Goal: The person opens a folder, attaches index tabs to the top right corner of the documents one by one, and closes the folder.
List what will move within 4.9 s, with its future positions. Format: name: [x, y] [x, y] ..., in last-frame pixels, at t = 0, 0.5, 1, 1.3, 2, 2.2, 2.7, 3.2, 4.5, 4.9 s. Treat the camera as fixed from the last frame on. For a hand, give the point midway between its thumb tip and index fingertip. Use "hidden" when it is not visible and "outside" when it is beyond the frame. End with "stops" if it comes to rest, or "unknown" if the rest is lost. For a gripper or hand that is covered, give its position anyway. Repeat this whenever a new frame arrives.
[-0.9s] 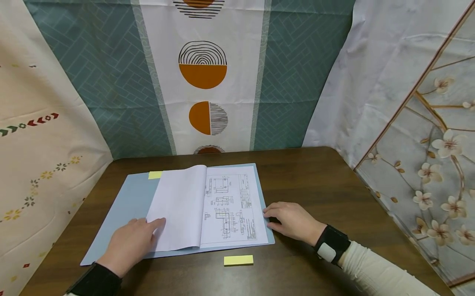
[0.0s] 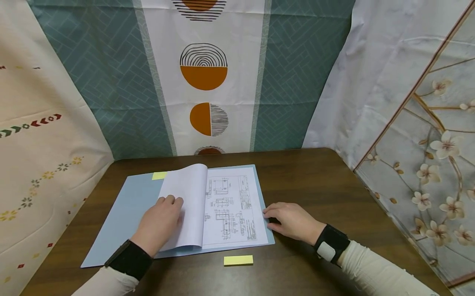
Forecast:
yellow sticky tab pad: [238, 261] [238, 261] [238, 261] [238, 261] [238, 261] [236, 261] [235, 261] [238, 254] [238, 221] [236, 219]
left hand: [177, 215] [198, 214] [207, 216] [208, 217] [211, 219] [212, 220] [212, 220] [215, 220] [232, 226] [232, 224]
right hand: [264, 224] [262, 223] [248, 239] [238, 256] [236, 269] [237, 267] [238, 265] [239, 256] [239, 225] [240, 223]

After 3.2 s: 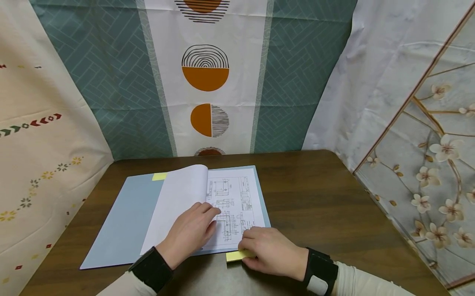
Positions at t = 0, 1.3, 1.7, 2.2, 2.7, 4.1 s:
yellow sticky tab pad: [239, 256] [239, 222] [237, 220] [238, 220] [239, 220] [236, 234]
single yellow index tab: hidden hidden hidden hidden [242, 217] [248, 204]
left hand: [216, 221] [233, 227] [233, 225] [232, 225] [232, 226] [227, 237]
right hand: [240, 258] [241, 226] [241, 225] [242, 221] [243, 218] [254, 206]

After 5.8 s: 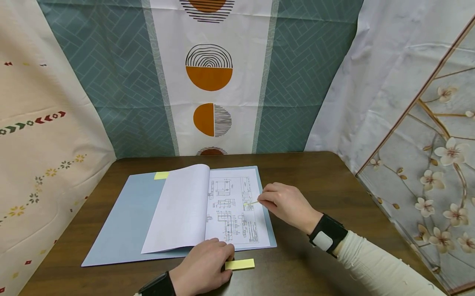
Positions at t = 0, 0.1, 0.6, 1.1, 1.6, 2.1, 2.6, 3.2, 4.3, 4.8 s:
single yellow index tab: [252, 203] [252, 202] [253, 197] [257, 184] [259, 176] [257, 172] stops
left hand: [230, 270] [230, 270] [233, 232] [237, 212] [238, 218] stops
right hand: [259, 204] [259, 204] [261, 198] [263, 185] [262, 175] [260, 172] [258, 170] [258, 170] [257, 172] [257, 175]

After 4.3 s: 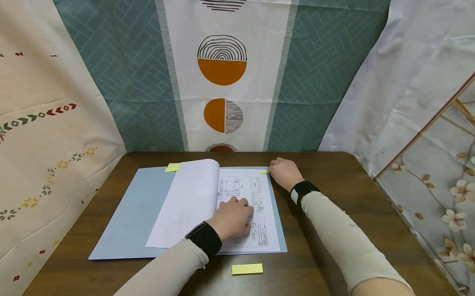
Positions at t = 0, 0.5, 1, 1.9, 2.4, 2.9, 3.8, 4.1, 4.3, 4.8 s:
left hand: [248, 220] [248, 219] [249, 220] [257, 185] [262, 182] [261, 181] [255, 197] [250, 215] [248, 224] [247, 233]

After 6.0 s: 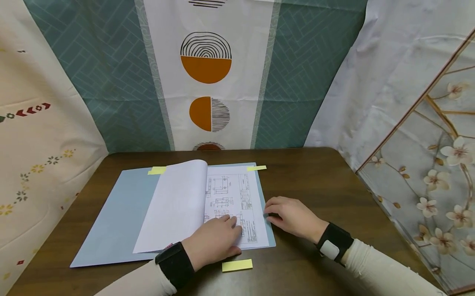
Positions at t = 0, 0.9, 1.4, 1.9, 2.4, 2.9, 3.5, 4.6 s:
white drawing sheet: [233, 206] [233, 206] [238, 208] [239, 205] [239, 205] [238, 205] [225, 191] [192, 200]
single yellow index tab: [257, 168] [257, 168] [257, 168] [257, 168] [257, 168] [257, 168] [232, 142] [164, 153]
left hand: [238, 245] [240, 245] [242, 243] [234, 234] [232, 234] [233, 232] [206, 218] [178, 230]
right hand: [265, 219] [265, 238] [263, 238] [264, 233] [264, 232] [263, 223] [263, 229] [263, 230]

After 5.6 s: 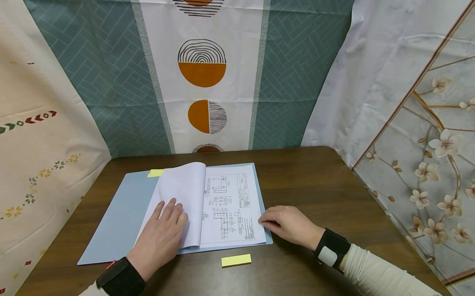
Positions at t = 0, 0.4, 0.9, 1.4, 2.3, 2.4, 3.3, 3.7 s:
left hand: [177, 227] [179, 228] [179, 232] [183, 231] [180, 231] [181, 230] [214, 227] [222, 243]

